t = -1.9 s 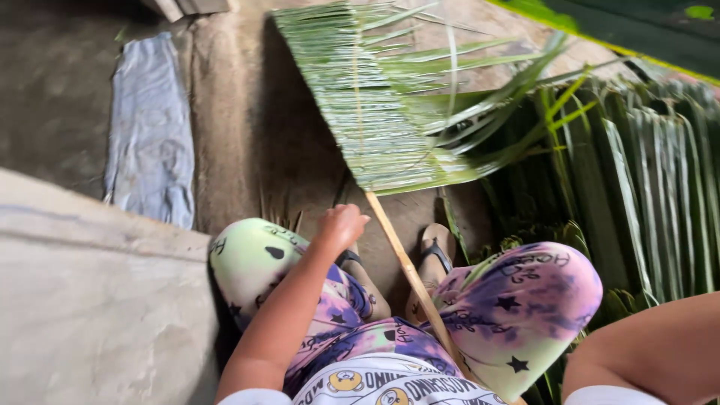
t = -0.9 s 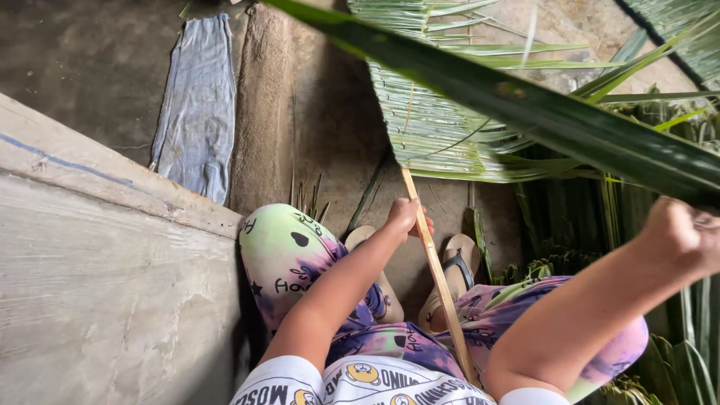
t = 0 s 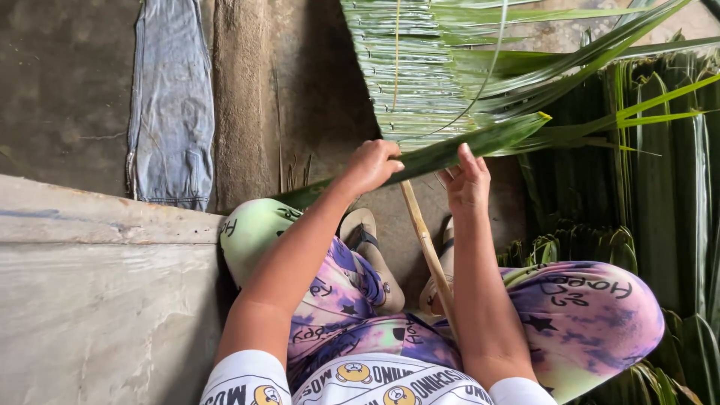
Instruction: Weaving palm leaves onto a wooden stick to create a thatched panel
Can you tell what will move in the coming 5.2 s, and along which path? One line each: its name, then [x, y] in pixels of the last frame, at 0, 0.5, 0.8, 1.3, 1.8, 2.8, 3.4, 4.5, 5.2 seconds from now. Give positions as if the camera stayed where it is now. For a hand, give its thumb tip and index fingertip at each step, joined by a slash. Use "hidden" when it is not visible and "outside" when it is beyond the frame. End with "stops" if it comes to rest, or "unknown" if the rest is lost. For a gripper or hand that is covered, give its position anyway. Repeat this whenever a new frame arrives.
long green palm leaves: [414, 162] [406, 161] [401, 161] [408, 156] [411, 153] [408, 154] [408, 160] [394, 167] [393, 167]
left hand: [402, 169]/[401, 163] [396, 163]/[393, 149] [390, 138]/[391, 118] [401, 154]/[402, 136] [404, 154]/[404, 137] [401, 155]/[401, 138] [402, 159]/[402, 144] [383, 160]/[384, 152] [383, 161]/[383, 151]
right hand: [461, 146]/[462, 148] [447, 156]/[456, 155] [447, 159]/[454, 158] [438, 155]/[441, 152] [430, 157]/[433, 154] [428, 158]/[431, 157] [430, 157]/[432, 161] [443, 161]/[445, 170] [419, 161]/[419, 171]

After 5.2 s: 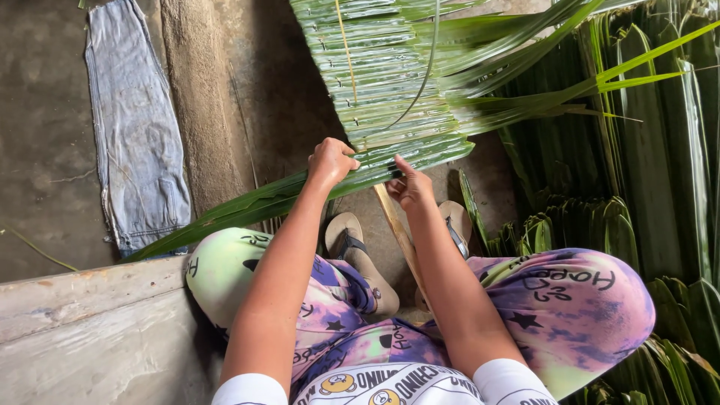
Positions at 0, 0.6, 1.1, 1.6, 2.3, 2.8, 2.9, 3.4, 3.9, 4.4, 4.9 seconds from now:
long green palm leaves: [369, 168] [367, 168] [366, 167] [366, 166] [373, 167] [402, 163] [404, 161] [421, 137] [427, 127] [404, 153] [396, 151]
left hand: [356, 165]/[355, 154] [355, 166]/[354, 153] [355, 164]/[353, 153] [355, 165]/[352, 155] [365, 164]/[348, 172] [372, 160]/[365, 163] [373, 158]/[366, 161] [370, 153]/[364, 157] [368, 153]/[359, 156] [361, 153]/[362, 164] [340, 155]/[344, 160]
right hand: [396, 156]/[399, 166] [389, 158]/[397, 167] [387, 157]/[396, 166] [388, 157]/[396, 166] [387, 158]/[397, 168] [387, 161]/[391, 170] [387, 160]/[391, 171] [407, 140]/[417, 147] [403, 129]/[419, 138] [408, 138]/[414, 152] [407, 141]/[410, 156]

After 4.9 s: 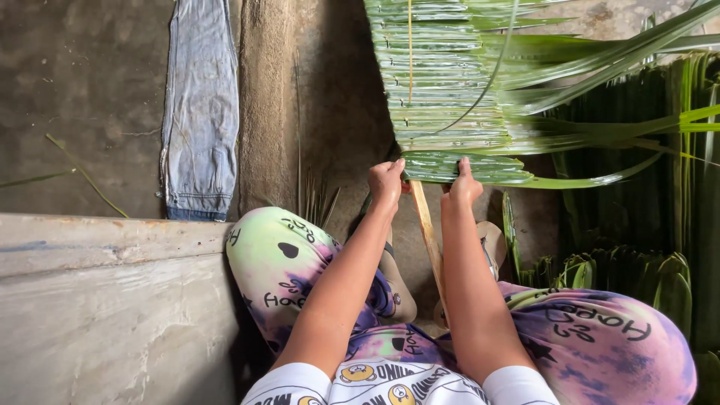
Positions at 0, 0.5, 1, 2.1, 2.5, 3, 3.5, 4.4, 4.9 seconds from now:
palm thatch panel on wooden stick: [439, 81] [439, 89] [440, 90] [433, 87] [435, 83] [436, 87] [431, 87] stops
thin pale stitching strip: [510, 32] [510, 32] [510, 32] [510, 32] [493, 20] [501, 7] [503, 80] [555, 165] [484, 80]
left hand: [394, 160]/[397, 166] [400, 158]/[402, 166] [408, 152]/[400, 157] [386, 117]/[382, 120] [407, 97]/[402, 96] [408, 72]/[401, 76] [405, 135]/[401, 134] [407, 149]/[399, 149] [380, 143]/[379, 142]
right hand: [466, 159]/[466, 175] [462, 149]/[460, 165] [457, 148]/[455, 164] [424, 147]/[430, 165] [424, 145]/[429, 164] [423, 150]/[424, 156] [415, 146]/[422, 155] [417, 149]/[421, 161] [417, 149]/[422, 164]

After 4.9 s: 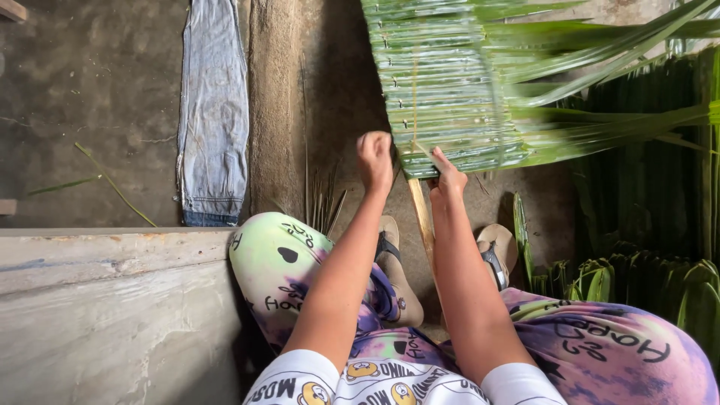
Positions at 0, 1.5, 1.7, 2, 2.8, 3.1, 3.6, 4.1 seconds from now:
thin pale stitching strip: [489, 79] [532, 124] [537, 126] [540, 126] [510, 127] [501, 129] [444, 91] [378, 109]
left hand: [394, 143]/[393, 141] [409, 184]/[415, 181] [407, 180]/[414, 177] [411, 174]/[418, 174] [394, 161]/[397, 158] [417, 151]/[416, 154] [346, 103]/[357, 114] outside

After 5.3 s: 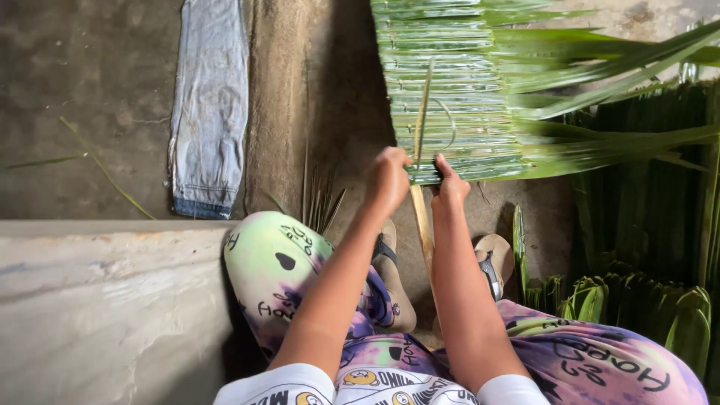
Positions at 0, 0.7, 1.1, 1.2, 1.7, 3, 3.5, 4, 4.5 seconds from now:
palm thatch panel on wooden stick: [444, 90] [444, 83] [443, 82] [444, 82] [446, 88] [447, 85] [448, 87] [447, 79] [458, 63]
long green palm leaves: [466, 171] [468, 169] [469, 168] [471, 168] [470, 172] [466, 168] [469, 170] [480, 168] [491, 160]
thin pale stitching strip: [424, 101] [485, 174] [481, 130] [485, 129] [424, 191] [586, 120] [587, 131] [597, 146] [572, 108]
left hand: [406, 157]/[412, 158] [446, 231]/[444, 235] [428, 205]/[436, 180] [437, 192]/[446, 176] [456, 203]/[448, 178] [479, 206]/[471, 219] [484, 229]/[470, 242] [485, 228]/[481, 216] [429, 155]/[421, 155]
right hand: [436, 152]/[445, 169] [436, 150]/[444, 164] [437, 152]/[438, 163] [438, 149]/[441, 160] [443, 157]/[452, 169] [435, 151]/[441, 168] [445, 152]/[452, 167] [475, 163]/[464, 177] [468, 173]/[457, 182]

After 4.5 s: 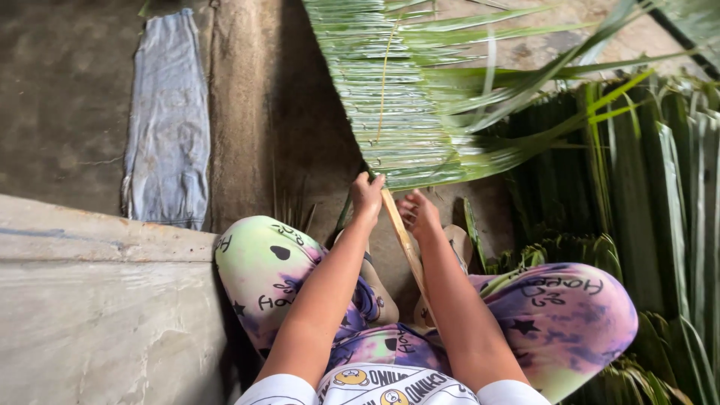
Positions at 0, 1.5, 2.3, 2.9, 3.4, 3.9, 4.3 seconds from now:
palm thatch panel on wooden stick: [394, 99] [417, 114] [418, 128] [420, 121] [422, 97] stops
long green palm leaves: [433, 175] [439, 186] [431, 185] [436, 180] [451, 179] [459, 180] [459, 180]
long green palm leaves: hidden hidden hidden outside outside [568, 173] [498, 194]
left hand: [381, 177]/[374, 178] [370, 178]/[373, 186] [362, 203]/[371, 197] [366, 181]/[373, 181] [373, 147]/[372, 143] [418, 182]/[409, 145] [461, 213]/[461, 197]
right hand: [416, 189]/[408, 198] outside outside outside unknown

